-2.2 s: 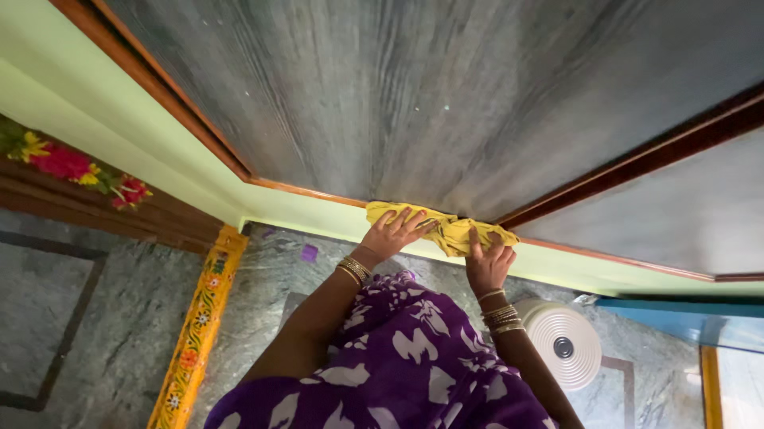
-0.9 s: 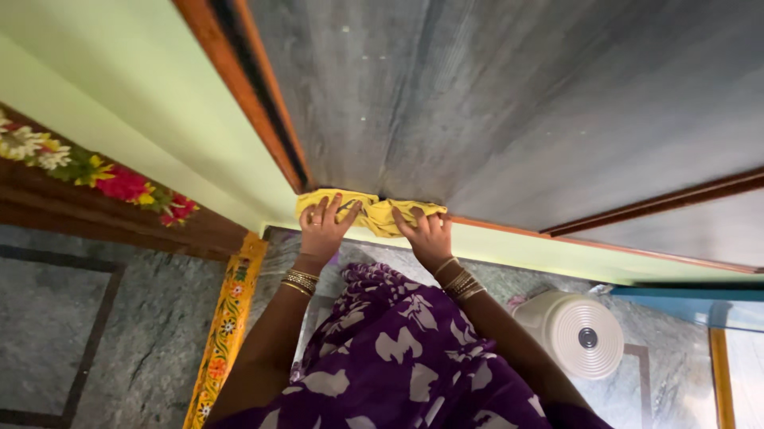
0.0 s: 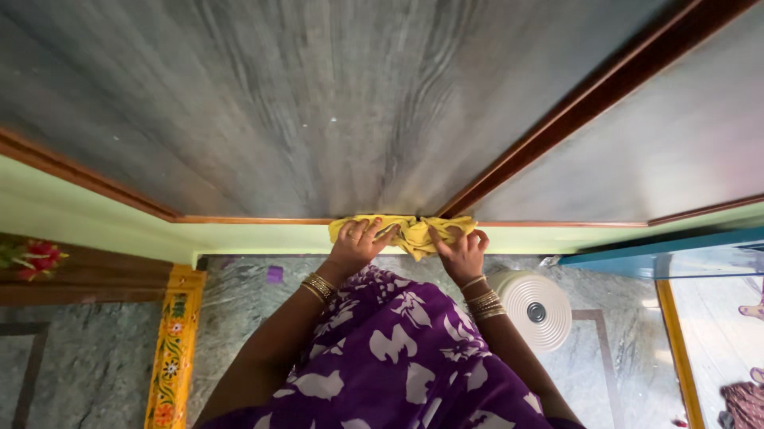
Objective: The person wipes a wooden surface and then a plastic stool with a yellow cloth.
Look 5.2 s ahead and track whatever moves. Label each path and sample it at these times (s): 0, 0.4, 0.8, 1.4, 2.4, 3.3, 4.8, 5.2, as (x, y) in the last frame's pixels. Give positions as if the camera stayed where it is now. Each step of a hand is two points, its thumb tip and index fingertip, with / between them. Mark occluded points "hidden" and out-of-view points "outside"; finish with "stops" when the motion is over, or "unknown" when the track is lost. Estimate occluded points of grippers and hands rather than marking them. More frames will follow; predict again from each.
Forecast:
yellow cloth: (409, 232) (463, 236) (505, 218) (576, 114) (464, 132) (375, 185) outside outside
left hand: (378, 235)/(396, 226) (435, 245)/(450, 232) (464, 222)/(490, 209) (499, 123)/(560, 102) (392, 138)/(452, 119) (332, 189)/(346, 172) outside outside
right hand: (443, 242)/(431, 228) (494, 242)/(485, 227) (528, 210)/(532, 203) (538, 147)/(584, 119) (490, 159)/(482, 144) (401, 193)/(373, 185) outside outside

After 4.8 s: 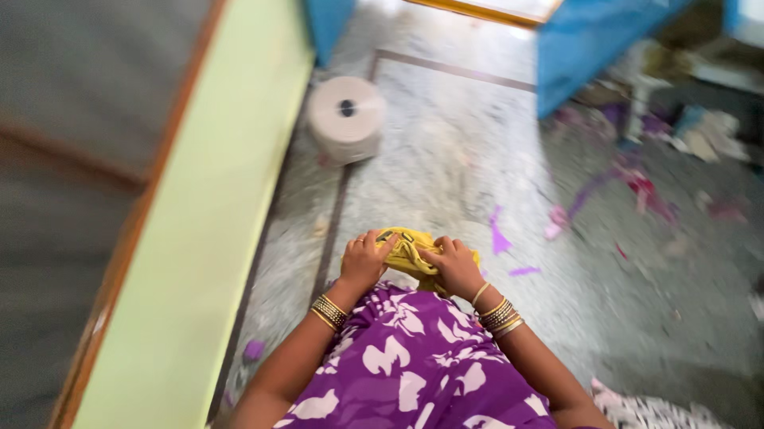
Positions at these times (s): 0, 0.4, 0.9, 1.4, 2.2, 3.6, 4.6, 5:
yellow cloth: (411, 253) (511, 259) (614, 311) (707, 311) outside outside outside outside
left hand: (387, 262)/(398, 234) (485, 253)/(509, 232) (599, 297)/(638, 284) (694, 287)/(754, 281) outside outside outside outside
right hand: (430, 274)/(416, 250) (524, 288)/(523, 256) (602, 344)/(618, 323) (680, 342)/(711, 323) outside outside outside outside

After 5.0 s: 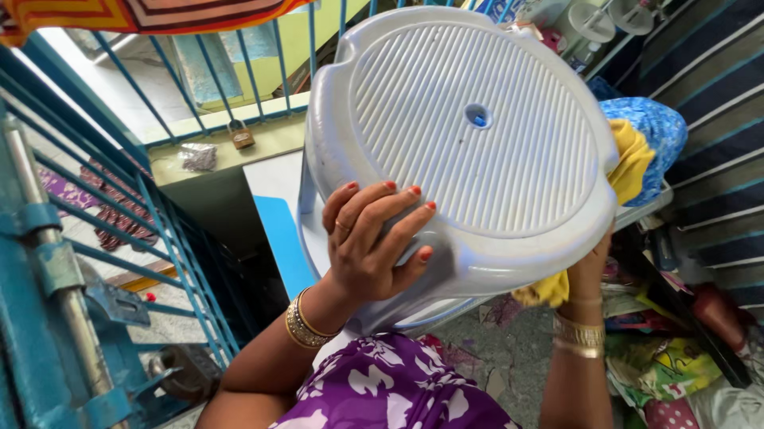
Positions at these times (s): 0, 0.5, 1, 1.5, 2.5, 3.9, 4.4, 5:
yellow cloth: (623, 164) (518, 204) (437, 260) (382, 326) (480, 312) (625, 215) (605, 205) (465, 304)
grey plastic stool with ribbed seat: (460, 161) (444, 159) (492, 176) (482, 188) (468, 212) (450, 160) (431, 165) (417, 150)
left hand: (432, 242)/(431, 208) (392, 200)/(408, 167) (405, 191)/(406, 166) (401, 198)/(405, 177) (388, 190)/(392, 173) (367, 174)/(386, 160) (338, 164)/(357, 148) (496, 247)/(529, 234)
right hand: (581, 218)/(600, 191) (491, 281)/(522, 233) (405, 300)/(420, 284) (371, 343)/(361, 332) (478, 315)/(499, 294) (592, 232)/(645, 207) (566, 219)/(569, 199) (465, 294)/(473, 274)

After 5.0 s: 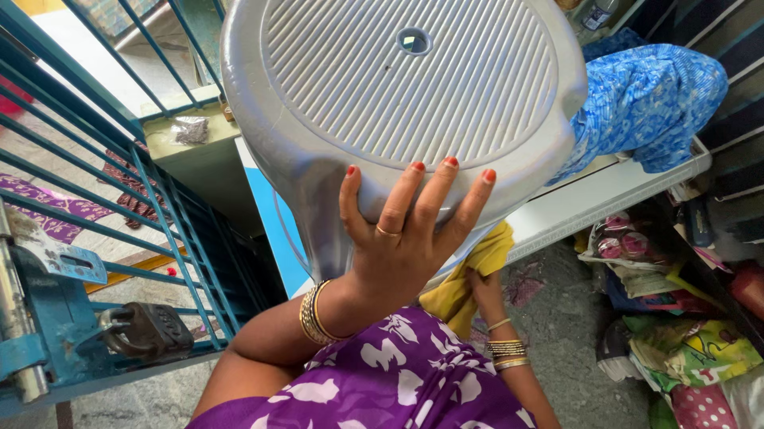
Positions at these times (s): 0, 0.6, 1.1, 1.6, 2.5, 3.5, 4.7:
yellow cloth: (468, 276) (600, 190) (435, 286) (441, 304) (515, 213) (458, 275) (482, 298)
grey plastic stool with ribbed seat: (400, 107) (390, 125) (375, 134) (385, 141) (388, 131) (376, 136) (375, 134)
left hand: (457, 191)/(486, 172) (343, 208)/(350, 186) (419, 208)/(417, 186) (353, 201)/(362, 181) (350, 206)/(393, 193) (364, 219)/(343, 204) (290, 181)/(238, 126)
right hand: (468, 266)/(477, 246) (529, 240)/(535, 217) (418, 286)/(422, 269) (444, 318)/(445, 293) (478, 212)/(527, 163) (464, 240)/(465, 217) (489, 290)/(475, 277)

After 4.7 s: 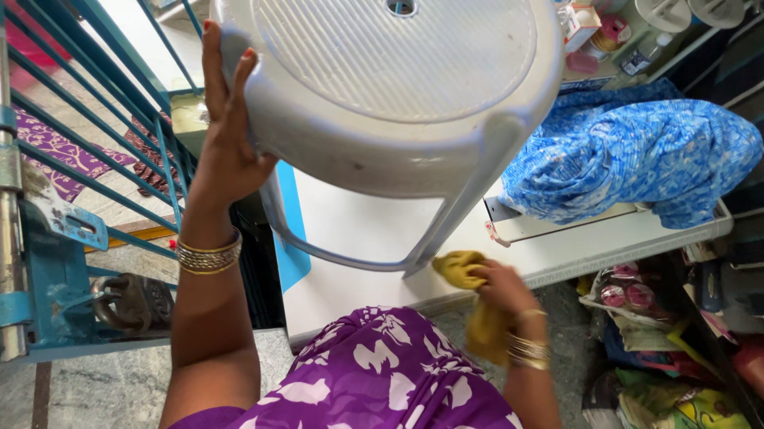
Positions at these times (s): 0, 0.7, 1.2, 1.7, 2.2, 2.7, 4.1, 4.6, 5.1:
yellow cloth: (475, 298) (507, 222) (574, 190) (522, 206) (572, 147) (449, 280) (369, 279) (455, 182) (385, 282)
grey plastic stool with ribbed seat: (388, 101) (393, 105) (399, 106) (397, 97) (393, 103) (392, 109) (431, 142) (407, 129) (436, 147)
left hand: (297, 141)/(252, 66) (274, 133)/(224, 43) (382, 251)/(335, 219) (394, 234)/(393, 231) (309, 209)/(339, 182) (305, 208)/(338, 185) (373, 193)/(397, 188) (405, 216)/(427, 197) (397, 200)/(425, 188)
right hand: (484, 291)/(472, 276) (483, 223)/(547, 180) (513, 197)/(546, 164) (472, 184)/(489, 154) (545, 157)/(554, 137) (458, 246)/(463, 232) (354, 314)/(368, 282) (411, 196)/(439, 176) (370, 287)/(372, 269)

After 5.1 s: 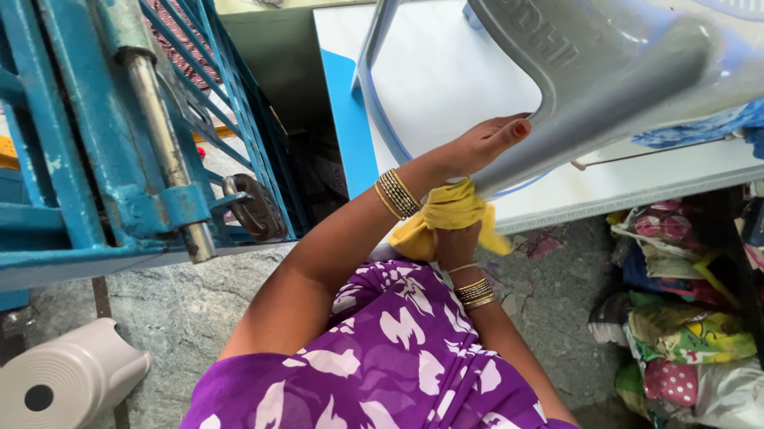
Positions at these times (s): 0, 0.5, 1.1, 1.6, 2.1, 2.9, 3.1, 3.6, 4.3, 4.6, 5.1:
yellow cloth: (448, 217) (427, 246) (431, 240) (459, 239) (551, 152) outside outside (698, 3) outside outside outside
grey plastic stool with ribbed seat: (573, 66) (582, 71) (585, 70) (579, 64) (599, 37) (591, 23) (589, 18) (550, 26) (610, 1) (564, 41) (597, 16)
left hand: (519, 126)/(530, 118) (518, 123)/(530, 120) (521, 124)/(529, 124) (523, 128)/(532, 119) (509, 124)/(533, 122) (477, 134)/(462, 154) (478, 136)/(463, 156) (485, 137)/(461, 154) (485, 136)/(460, 154) (477, 141)/(452, 155) (477, 143)/(454, 155)
right hand: (430, 220)/(436, 202) (429, 238)/(429, 218) (443, 228)/(431, 219) (472, 247)/(469, 226) (490, 156)/(521, 129) outside outside (637, 20)/outside outside outside outside

